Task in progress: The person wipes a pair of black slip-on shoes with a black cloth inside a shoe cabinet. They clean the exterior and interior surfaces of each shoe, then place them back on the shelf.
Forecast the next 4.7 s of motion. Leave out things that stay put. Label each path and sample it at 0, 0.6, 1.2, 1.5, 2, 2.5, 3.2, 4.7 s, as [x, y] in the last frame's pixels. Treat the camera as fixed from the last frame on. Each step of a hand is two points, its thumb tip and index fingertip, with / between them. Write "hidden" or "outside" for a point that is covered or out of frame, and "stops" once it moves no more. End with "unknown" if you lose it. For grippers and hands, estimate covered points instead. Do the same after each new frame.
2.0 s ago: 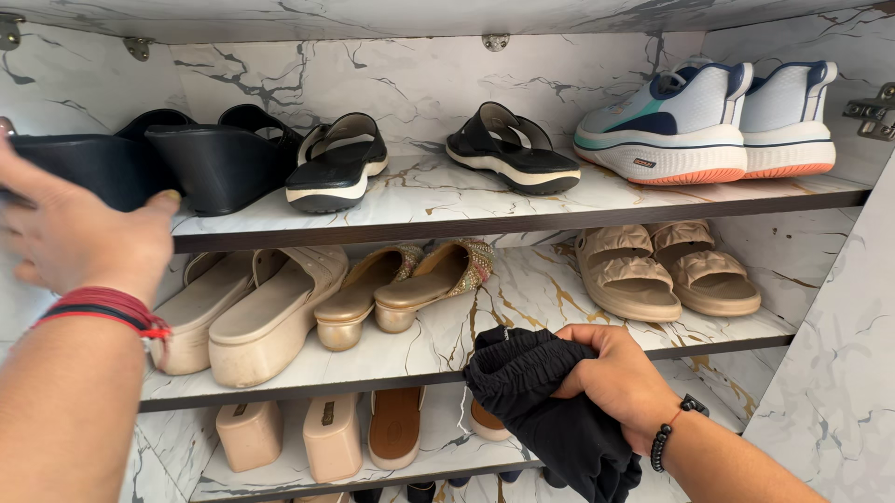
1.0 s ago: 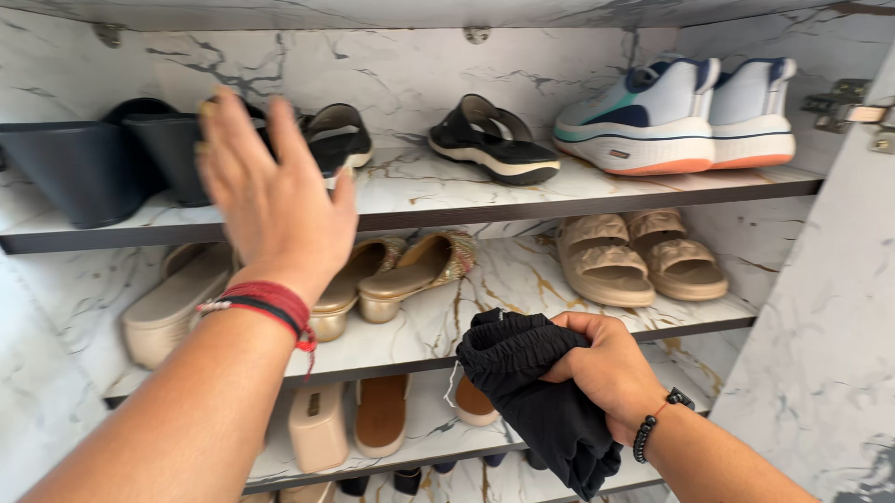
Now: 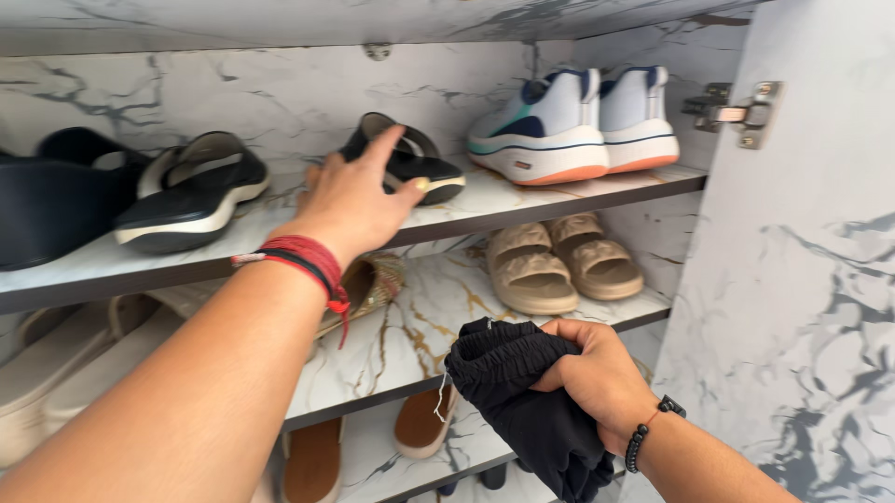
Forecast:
black cloth: [529, 400] [582, 383] [573, 387] [588, 360] [562, 447] [563, 458] [507, 311] [504, 336]
black cross-strap sandal with white sole trim: [406, 161] [426, 172] [426, 170] [437, 204] [433, 395] [391, 398] [427, 374] [409, 374]
left hand: [420, 190]/[393, 132] [402, 171]/[378, 189] [436, 218]/[404, 178] [435, 273]/[410, 208] outside/[411, 412] [419, 470]/[397, 404] [478, 440]/[430, 382] [390, 387]/[405, 392]
right hand: [533, 379]/[522, 349] [591, 361]/[582, 329] [597, 365]/[580, 348] [580, 335]/[541, 324] [571, 403]/[527, 387] [589, 437]/[544, 409] [509, 312]/[503, 262] [517, 346]/[495, 290]

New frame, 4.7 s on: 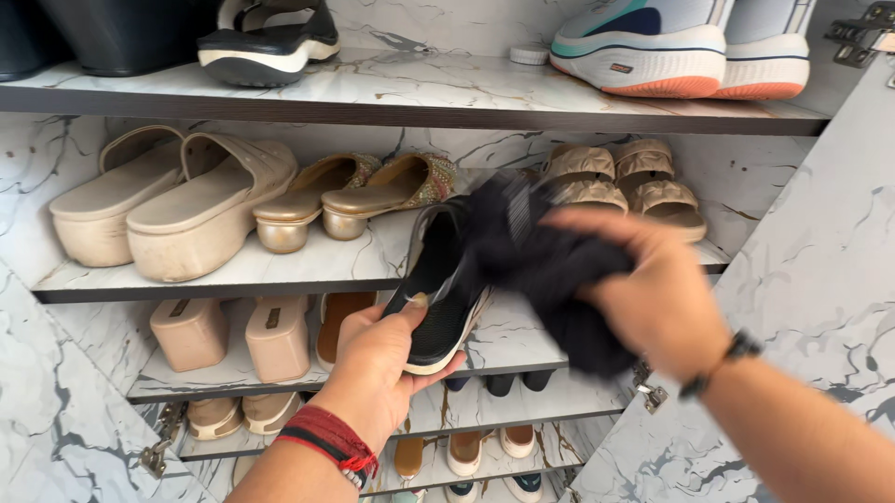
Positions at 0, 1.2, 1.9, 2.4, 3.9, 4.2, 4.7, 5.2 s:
black cloth: [552, 265] [479, 214] [445, 316] [499, 214] [413, 274] [427, 307] [578, 197] [541, 316]
black cross-strap sandal with white sole trim: [445, 286] [433, 287] [456, 220] [435, 294] [413, 331] [434, 218] [456, 265] [450, 294]
left hand: [422, 298]/[435, 307] [404, 296]/[413, 301] [441, 302]/[408, 270] [411, 307]/[414, 314] [365, 305]/[417, 316] [366, 318]/[429, 325] [404, 256]/[415, 276] [465, 274]/[454, 279]
right hand: [565, 278]/[553, 216] [488, 230]/[494, 164] [473, 309]/[415, 257] [499, 221]/[512, 178] [454, 269]/[408, 232] [458, 307]/[413, 267] [573, 216]/[577, 170] [572, 336]/[546, 269]

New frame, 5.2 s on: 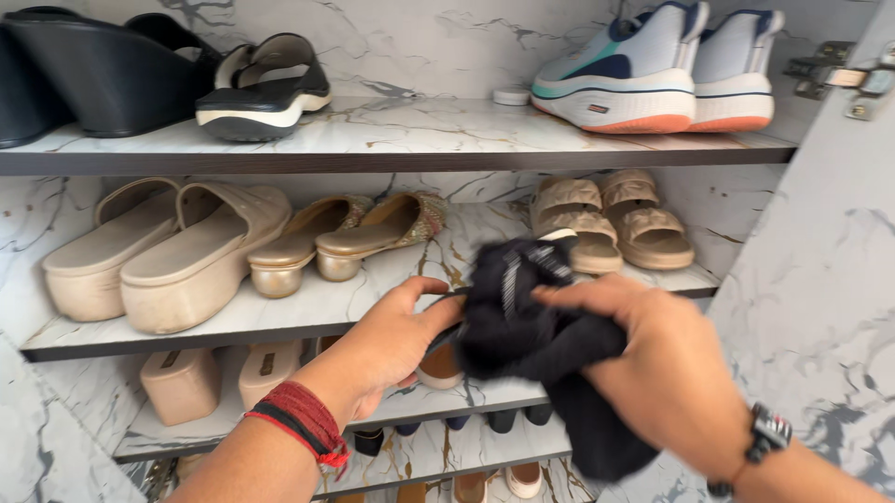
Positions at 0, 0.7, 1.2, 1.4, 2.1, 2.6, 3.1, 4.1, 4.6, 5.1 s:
black cloth: [538, 338] [468, 343] [513, 275] [470, 358] [483, 254] [493, 229] [468, 271] [474, 295] [436, 322] [492, 262]
black cross-strap sandal with white sole trim: [450, 319] [474, 256] [439, 300] [450, 270] [442, 311] [445, 303] [433, 328] [415, 347] [413, 368] [436, 322]
left hand: [465, 299]/[454, 304] [436, 386]/[384, 290] [409, 401]/[381, 297] [407, 405]/[373, 294] [414, 420]/[385, 304] [408, 420]/[380, 304] [398, 425]/[377, 305] [405, 419]/[349, 306] [401, 423]/[347, 297] [409, 429]/[376, 310]
right hand: [570, 357]/[542, 293] [491, 359]/[480, 304] [529, 285]/[526, 238] [482, 366]/[467, 317] [508, 258]/[479, 223] [525, 229]/[494, 192] [511, 278]/[466, 255] [461, 289]/[437, 257] [472, 307]/[433, 279] [529, 285]/[500, 238]

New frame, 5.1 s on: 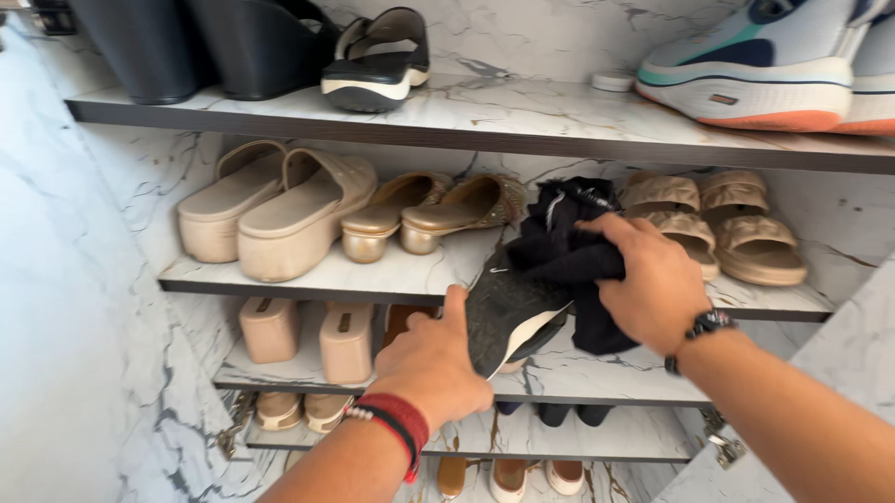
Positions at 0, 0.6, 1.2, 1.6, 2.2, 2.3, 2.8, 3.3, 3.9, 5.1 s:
black cloth: [573, 254] [580, 240] [571, 292] [519, 322] [572, 273] [599, 288] [543, 279] [605, 231] [545, 222] [474, 313]
black cross-strap sandal with white sole trim: [512, 307] [514, 310] [474, 279] [461, 270] [501, 336] [504, 323] [489, 336] [499, 307] [487, 307] [507, 234]
left hand: [478, 407]/[451, 289] [505, 404]/[463, 344] [468, 283]/[493, 332] [431, 278]/[473, 310] [475, 302]/[518, 362] [459, 307]/[520, 359] [462, 331]/[466, 335] [449, 311]/[453, 321] [440, 302]/[443, 319] [464, 315]/[456, 322]
right hand: [611, 282]/[585, 231] [616, 253]/[615, 202] [589, 297]/[585, 261] [580, 372]/[536, 306] [619, 291]/[598, 239] [623, 299]/[622, 269] [597, 285]/[562, 240] [625, 219]/[623, 182] [575, 224]/[575, 185] [542, 323]/[479, 280]

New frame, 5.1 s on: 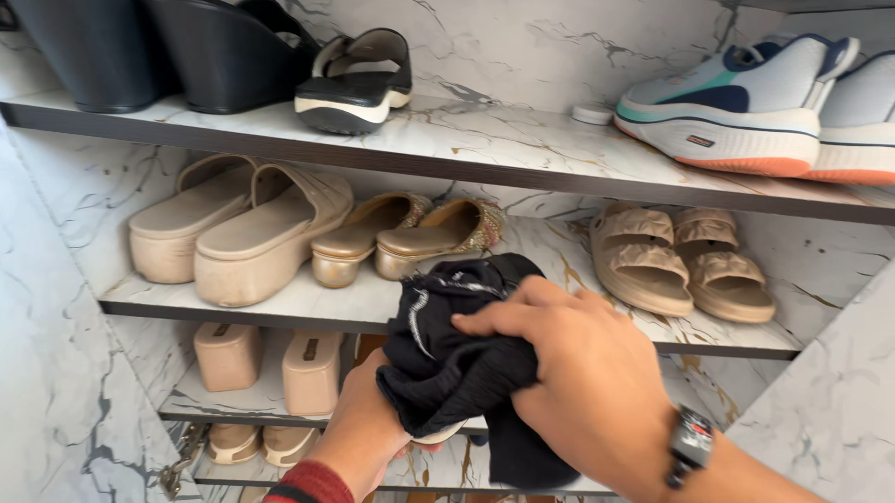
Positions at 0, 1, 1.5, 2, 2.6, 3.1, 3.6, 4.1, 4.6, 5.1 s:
black cloth: [468, 356] [467, 381] [567, 298] [603, 296] [532, 278] [550, 306] [610, 258] [577, 249] [572, 327] [642, 316]
black cross-strap sandal with white sole trim: [506, 272] [457, 425] [490, 360] [484, 328] [491, 345] [494, 352] [505, 326] [498, 327] [499, 340] [497, 312]
left hand: [457, 355]/[447, 360] [426, 341]/[480, 347] [450, 353]/[488, 361] [460, 321]/[439, 319] [469, 328]/[430, 319] [469, 329]/[438, 332] [466, 333]/[441, 338] [467, 331]/[439, 324] [474, 335]/[453, 342] [464, 322]/[478, 353]
right hand: [539, 372]/[475, 322] [522, 384]/[473, 326] [587, 289]/[560, 252] [632, 296]/[622, 275] [564, 282]/[544, 231] [598, 318]/[566, 267] [632, 263]/[627, 226] [550, 246]/[581, 220] [596, 347]/[600, 291] [651, 333]/[657, 284]

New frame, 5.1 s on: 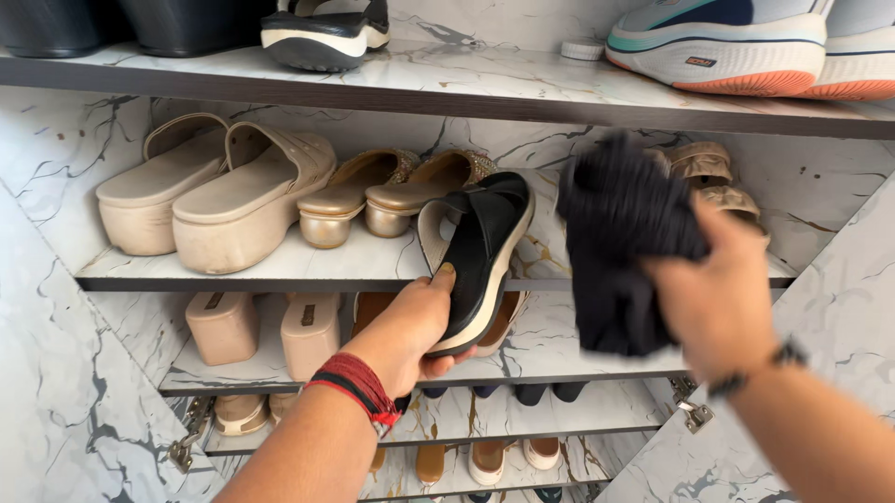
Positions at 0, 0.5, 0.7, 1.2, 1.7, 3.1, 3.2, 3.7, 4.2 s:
black cloth: [625, 245] [535, 305] [534, 337] [576, 269] [565, 331] [648, 232] [631, 233] [578, 288] [622, 259]
black cross-strap sandal with white sole trim: [478, 258] [456, 262] [470, 250] [490, 270] [485, 263] [550, 262] [552, 276] [511, 364] [527, 278]
left hand: [444, 271]/[462, 302] [442, 280]/[452, 313] [449, 273]/[452, 306] [475, 269]/[472, 302] [476, 286]/[470, 305] [572, 337]/[512, 254] [575, 336]/[522, 254] [571, 355]/[548, 314] [516, 376]/[488, 260]
right hand: [635, 261]/[639, 210] [573, 340]/[561, 283] [578, 367]/[563, 309] [578, 276]/[583, 230] [571, 334]/[568, 287] [657, 229]/[653, 195] [656, 233]/[661, 177] [623, 309]/[575, 218] [634, 248]/[632, 190]

